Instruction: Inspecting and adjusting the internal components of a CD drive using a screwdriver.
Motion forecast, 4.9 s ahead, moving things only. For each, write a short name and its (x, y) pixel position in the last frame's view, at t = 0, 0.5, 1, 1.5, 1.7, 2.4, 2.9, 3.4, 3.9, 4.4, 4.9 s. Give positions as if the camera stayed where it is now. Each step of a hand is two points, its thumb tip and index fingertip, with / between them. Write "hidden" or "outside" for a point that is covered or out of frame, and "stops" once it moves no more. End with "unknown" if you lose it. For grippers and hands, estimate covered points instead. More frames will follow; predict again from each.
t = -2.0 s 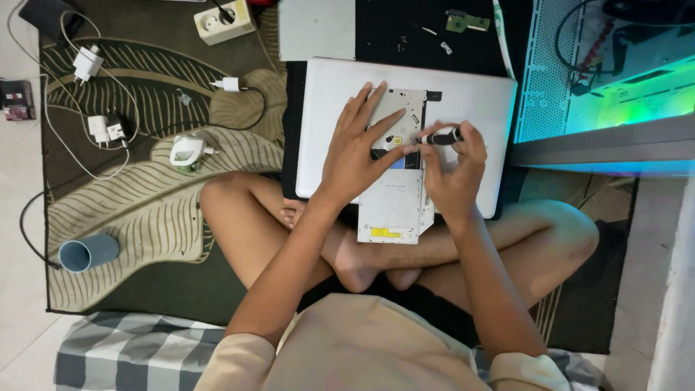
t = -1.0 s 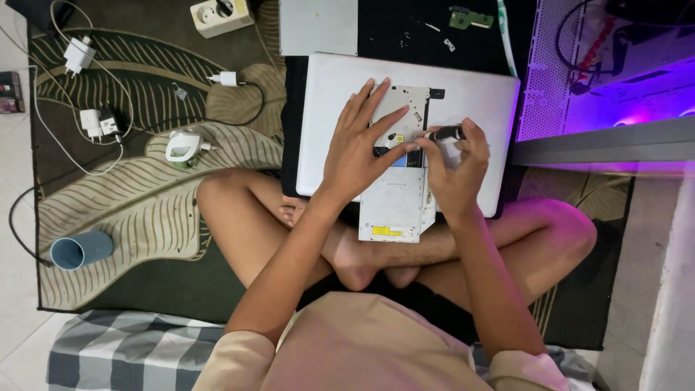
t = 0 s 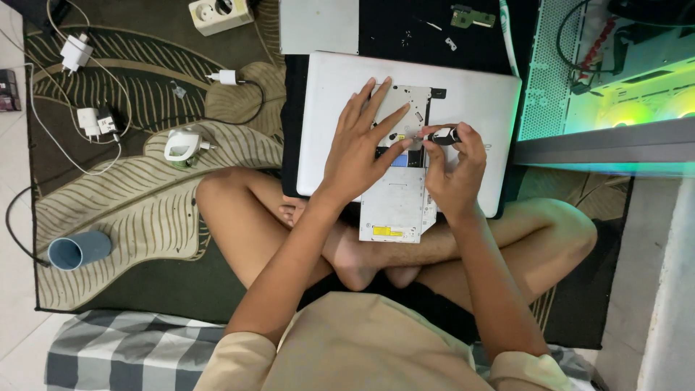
black and white screwdriver: (443, 136) (441, 138) (503, 81) (464, 33) (463, 33) (463, 33) (458, 35) (483, 48) (460, 104) (459, 106) (454, 108)
left hand: (411, 140)/(411, 106) (403, 131)/(412, 105) (408, 134)/(410, 104) (403, 134)/(409, 105) (402, 134)/(408, 106) (404, 134)/(409, 105) (403, 134)/(409, 105) (404, 132)/(406, 107) (412, 137)/(405, 123) (405, 132)/(400, 127) (406, 133)/(400, 128)
right hand: (433, 142)/(466, 120) (427, 141)/(460, 122) (484, 82)/(503, 73) (447, 32)/(459, 24) (445, 30)/(457, 25) (442, 31)/(456, 19) (436, 35)/(448, 29) (468, 48)/(494, 25) (453, 107)/(505, 74) (450, 109)/(501, 75) (444, 111)/(498, 74)

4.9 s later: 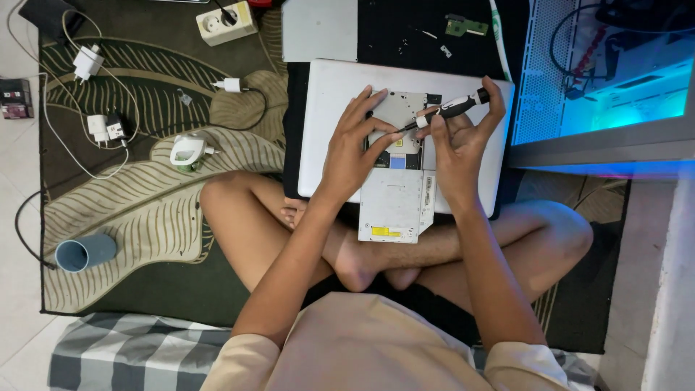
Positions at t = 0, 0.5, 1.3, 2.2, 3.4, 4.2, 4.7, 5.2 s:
black and white screwdriver: (448, 111) (447, 112) (455, 123) (439, 134) stops
left hand: (403, 135)/(397, 131) (404, 138)/(397, 133) (406, 139)/(403, 115) stops
right hand: (439, 114)/(489, 78) (433, 120)/(488, 81) (444, 136)/(493, 111) (423, 145)/(458, 120) (432, 141)/(468, 106) (427, 143)/(458, 112) (416, 141)/(455, 117) (423, 140)/(457, 112)

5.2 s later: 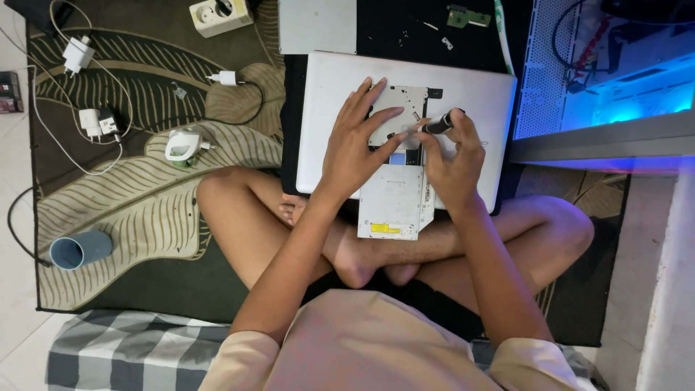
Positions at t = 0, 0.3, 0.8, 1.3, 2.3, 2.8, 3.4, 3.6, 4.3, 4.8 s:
black and white screwdriver: (440, 125) (440, 125) (440, 124) (441, 128) (439, 128) (441, 124) (468, 121) (456, 119) (442, 124) (441, 127)
right hand: (423, 135)/(460, 106) (423, 135)/(460, 106) (427, 137)/(464, 104) (424, 140)/(459, 118) (427, 139)/(467, 115) (433, 138)/(464, 113) (450, 127)/(504, 111) (439, 128)/(490, 106) (430, 133)/(460, 111) (426, 130)/(458, 121)

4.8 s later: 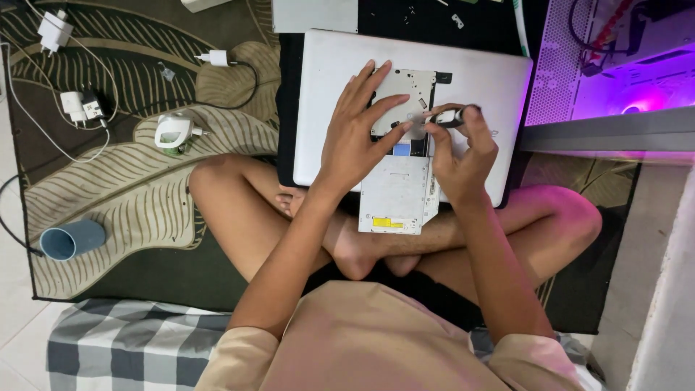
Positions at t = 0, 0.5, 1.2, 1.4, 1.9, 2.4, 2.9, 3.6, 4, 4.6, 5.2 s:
black and white screwdriver: (450, 117) (447, 117) (449, 116) (451, 116) (450, 117) (450, 117) (452, 115) (449, 115) (450, 116) (494, 95) (472, 4)
right hand: (433, 119)/(469, 112) (430, 123)/(466, 109) (433, 124)/(470, 114) (430, 120)/(468, 112) (431, 121)/(467, 111) (431, 123)/(463, 113) (436, 125)/(473, 110) (434, 123)/(468, 107) (433, 122)/(466, 110) (473, 95)/(545, 78) (447, 5)/outside

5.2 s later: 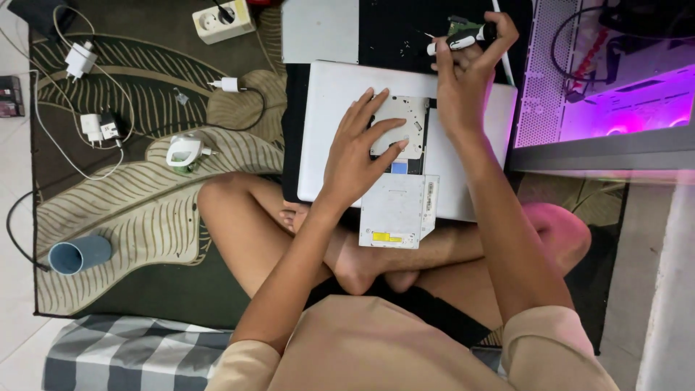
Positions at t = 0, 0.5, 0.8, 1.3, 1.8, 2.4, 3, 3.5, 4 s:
black and white screwdriver: (462, 40) (458, 44) (488, 95) (467, 127) (466, 128) (465, 128) (466, 125) (454, 127) (451, 125)
left hand: (405, 142)/(406, 123) (405, 142)/(406, 124) (409, 146)/(407, 121) (415, 148)/(407, 138) (414, 148)/(409, 141) (413, 148)/(409, 143) (411, 143)/(411, 114) stops
right hand: (440, 41)/(482, 21) (436, 44)/(477, 30) (463, 94)/(533, 75) (455, 132)/(509, 109) (456, 135)/(511, 111) (452, 136)/(505, 111) (454, 137)/(503, 115) (441, 137)/(486, 116) (443, 137)/(479, 113)

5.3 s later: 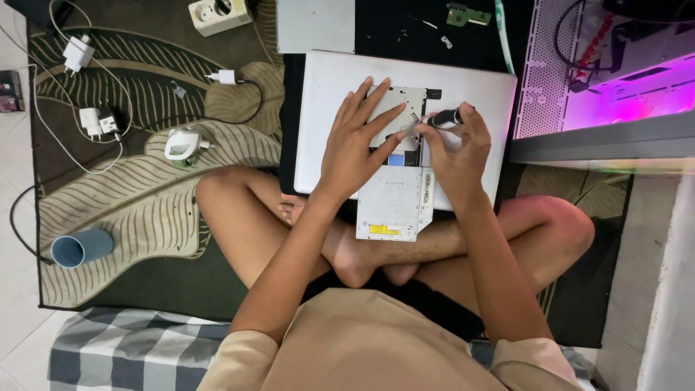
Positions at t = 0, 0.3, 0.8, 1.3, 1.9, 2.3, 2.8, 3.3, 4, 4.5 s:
black and white screwdriver: (445, 118) (448, 117) (442, 119) (442, 117) (440, 118) (441, 118) (443, 120) (496, 98) (459, 16) (459, 21)
left hand: (407, 133)/(407, 106) (406, 134)/(407, 107) (407, 133)/(407, 106) (406, 134)/(406, 107) (406, 134)/(406, 107) (404, 134)/(407, 105) (404, 135)/(407, 106) (395, 126)/(399, 96) stops
right hand: (423, 128)/(467, 98) (429, 127)/(475, 104) (431, 127)/(465, 98) (426, 128)/(466, 98) (435, 130)/(463, 104) (430, 124)/(457, 108) (431, 126)/(460, 108) (480, 96)/(500, 90) (438, 15)/(442, 12) (438, 21)/(444, 19)

